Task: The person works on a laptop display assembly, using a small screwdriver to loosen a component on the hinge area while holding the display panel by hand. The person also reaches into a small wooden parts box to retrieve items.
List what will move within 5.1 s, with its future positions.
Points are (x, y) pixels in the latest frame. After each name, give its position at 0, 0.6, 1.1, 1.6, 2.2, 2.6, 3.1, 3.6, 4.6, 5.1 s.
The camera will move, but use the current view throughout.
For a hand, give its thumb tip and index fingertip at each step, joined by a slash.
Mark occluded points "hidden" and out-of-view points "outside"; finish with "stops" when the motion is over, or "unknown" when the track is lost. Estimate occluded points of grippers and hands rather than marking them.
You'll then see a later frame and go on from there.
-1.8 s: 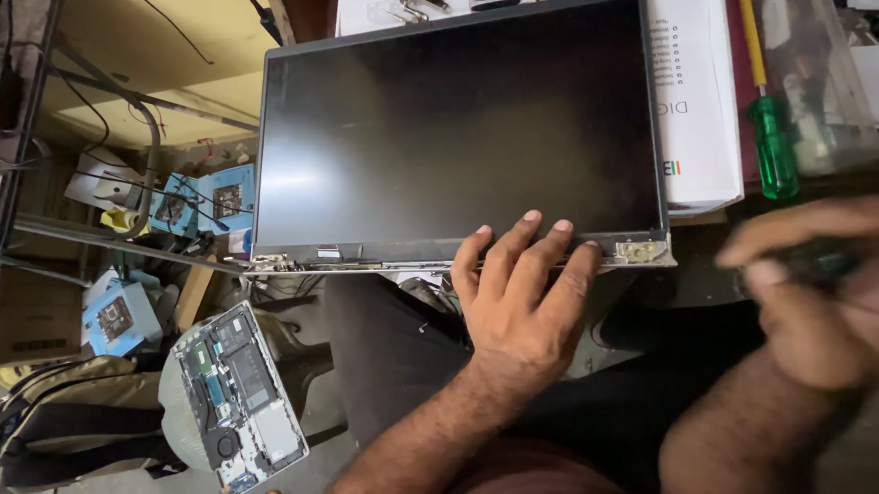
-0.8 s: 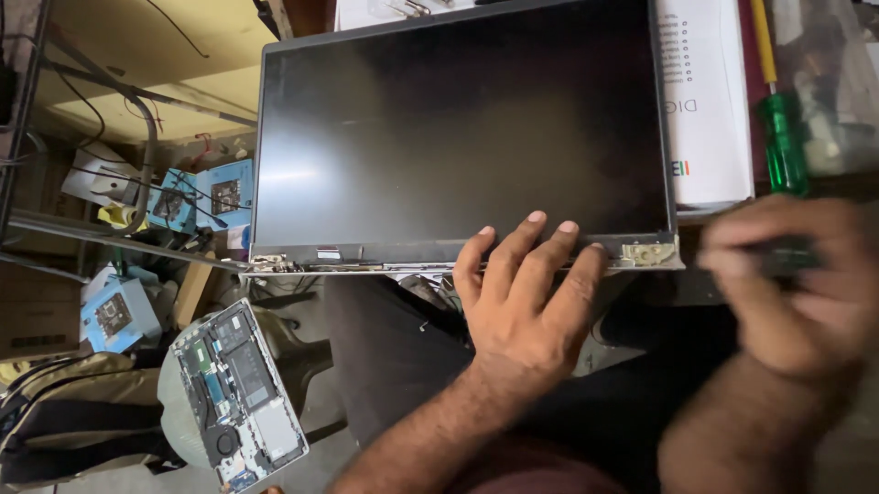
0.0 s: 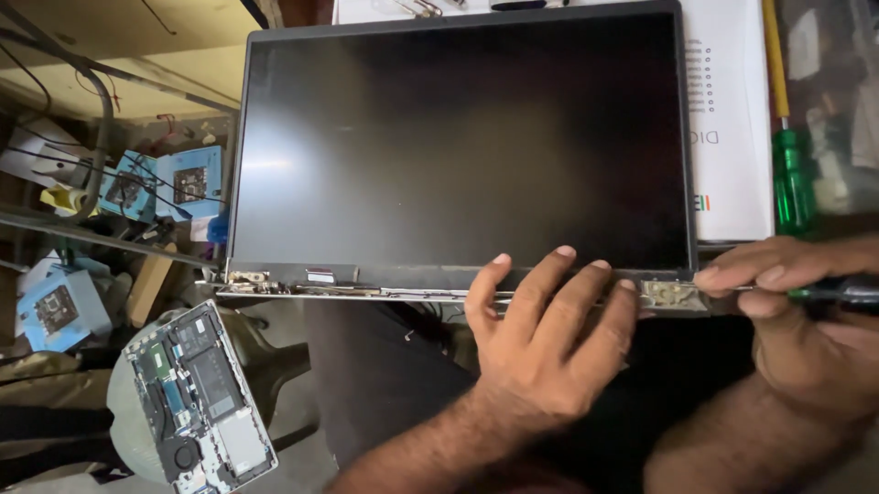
small black screwdriver with green collar: (813, 291) (797, 282) (795, 282) (805, 277) (793, 280) (796, 271) (796, 274) (803, 269) (817, 321) (818, 311)
right hand: (758, 286)/(780, 270) (734, 280)/(752, 265) (733, 281)/(749, 266) (743, 280)/(764, 265) (730, 278)/(752, 266) (734, 281)/(754, 267) (733, 275)/(756, 261) (754, 265)/(773, 264) (761, 291)/(749, 283) (760, 310)/(787, 290)

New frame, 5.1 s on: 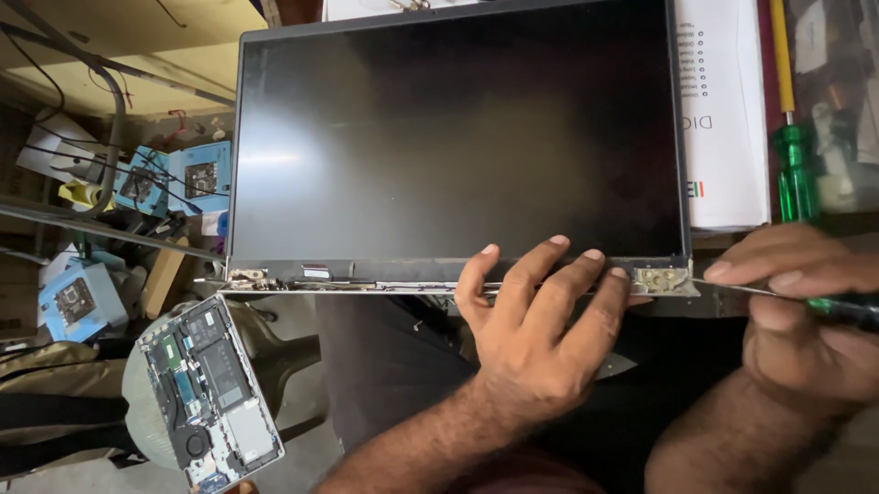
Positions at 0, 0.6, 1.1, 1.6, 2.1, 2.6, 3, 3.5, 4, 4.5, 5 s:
small black screwdriver with green collar: (813, 302) (781, 293) (777, 291) (779, 281) (788, 278) (782, 273) (783, 271) (798, 262) (789, 283) (777, 265) (776, 258)
right hand: (754, 301)/(782, 281) (712, 280)/(742, 260) (707, 283)/(734, 265) (715, 274)/(738, 258) (724, 275)/(749, 258) (721, 271)/(747, 251) (720, 270)/(746, 250) (739, 264)/(758, 247) (718, 278)/(744, 266) (717, 269)/(735, 254) (714, 267)/(729, 252)

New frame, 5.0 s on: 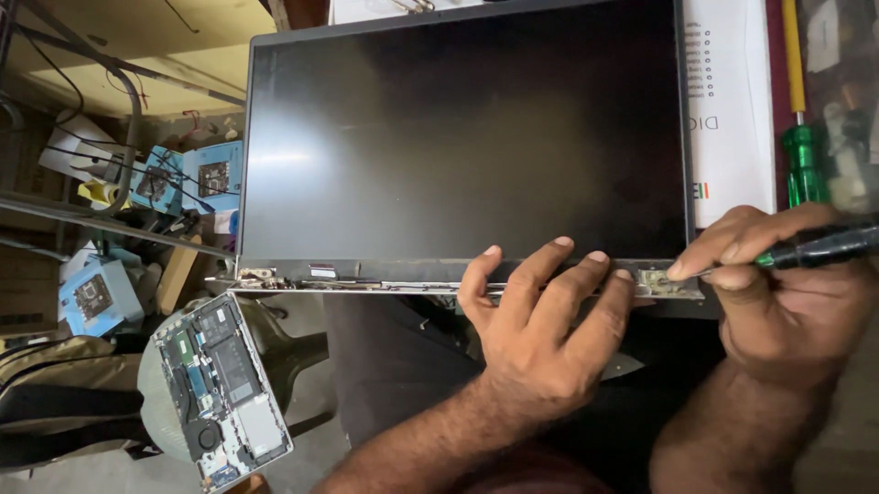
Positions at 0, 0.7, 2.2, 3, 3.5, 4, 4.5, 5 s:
small black screwdriver with green collar: (783, 257) (789, 250) (778, 264) (769, 239) (786, 234) (799, 242) (788, 248) (787, 254)
right hand: (720, 265)/(735, 251) (724, 260)/(741, 246) (714, 263)/(739, 249) (716, 244)/(730, 238) (726, 245)/(740, 234) (747, 255)/(756, 237) (732, 258)/(749, 239) (727, 259)/(746, 244)

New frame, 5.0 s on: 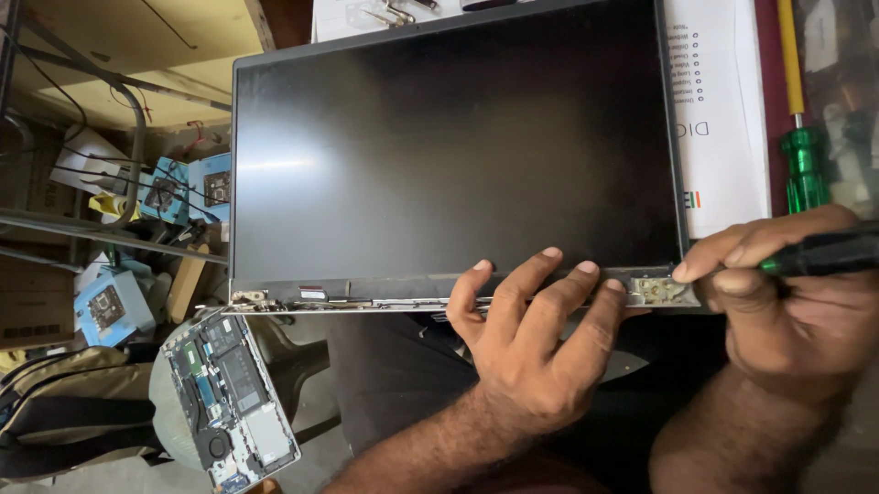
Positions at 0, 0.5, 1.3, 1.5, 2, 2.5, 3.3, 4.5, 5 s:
small black screwdriver with green collar: (788, 262) (800, 246) (785, 245) (802, 248) (774, 282) (769, 238) (813, 228) outside outside
left hand: (628, 302)/(608, 280) (621, 304)/(611, 280) (622, 301)/(607, 277) (623, 300)/(608, 278) (617, 302)/(610, 276) (617, 305)/(609, 282) (625, 299)/(607, 276) (629, 389)/(608, 379) (555, 352)/(548, 342)
right hand: (726, 267)/(746, 251) (742, 258)/(758, 242) (730, 261)/(741, 246) (748, 262)/(761, 241) (701, 268)/(727, 259) (700, 244)/(701, 256) (781, 239)/(773, 233) (822, 306)/(816, 283) outside

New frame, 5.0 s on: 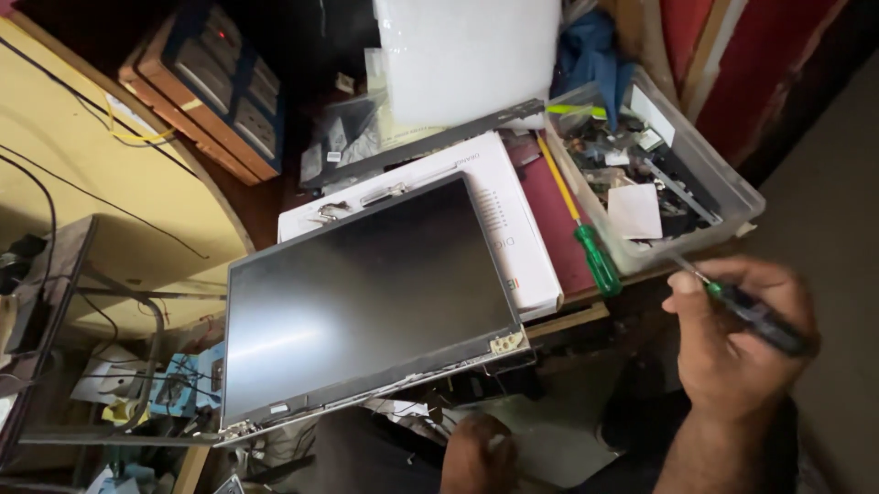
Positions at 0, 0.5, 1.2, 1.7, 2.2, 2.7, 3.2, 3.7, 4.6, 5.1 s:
small black screwdriver with green collar: (742, 305) (730, 324) (614, 312) (604, 295) (602, 276) (600, 290) hidden hidden hidden hidden
left hand: (511, 443)/(503, 434) (516, 433)/(507, 430) (503, 440)/(496, 435) (504, 445)/(496, 430) (498, 443)/(488, 427) (497, 442)/(488, 424) (496, 445)/(488, 426) (498, 447)/(489, 425) (506, 451)/(499, 428) (512, 459)/(506, 442)
right hand: (683, 275)/(711, 271) (686, 296)/(693, 277) (585, 296)/(604, 289) (595, 297)/(612, 289) (602, 289)/(608, 266) (608, 304)/(602, 272) (633, 332)/(642, 302) (584, 449)/(577, 403) (497, 391)/(508, 356) (515, 344)/(501, 346)

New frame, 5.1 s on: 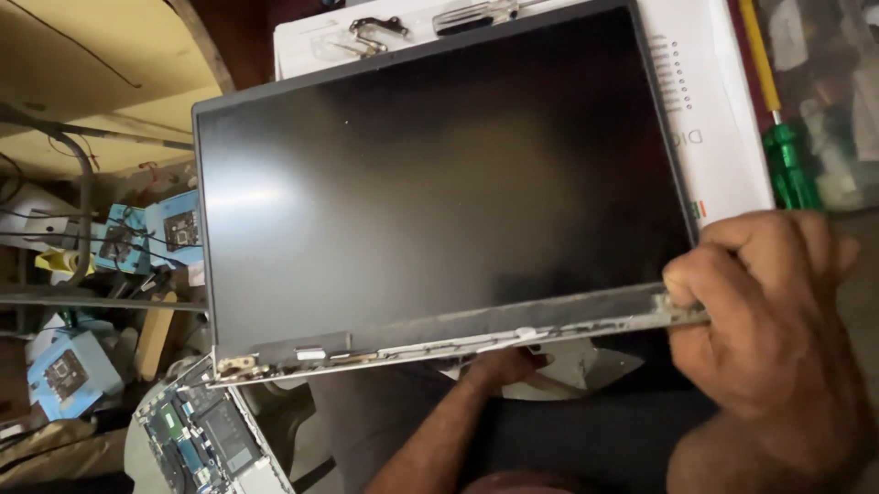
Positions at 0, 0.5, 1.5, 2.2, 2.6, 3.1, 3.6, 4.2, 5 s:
left hand: (550, 362)/(538, 343) (549, 363)/(533, 350) (555, 363)/(536, 350) (553, 361)/(534, 349) (555, 362)/(537, 350) (546, 366)/(532, 352) (539, 357)/(534, 332) (532, 345)/(527, 322) (528, 344)/(522, 324)
right hand: (681, 274)/(678, 280) (716, 267)/(716, 279) (719, 276)/(728, 283) (795, 288)/(794, 287) (722, 324)/(711, 293) (727, 322)/(744, 301) (700, 333)/(745, 288) (694, 365)/(720, 316) (686, 367)/(720, 343)

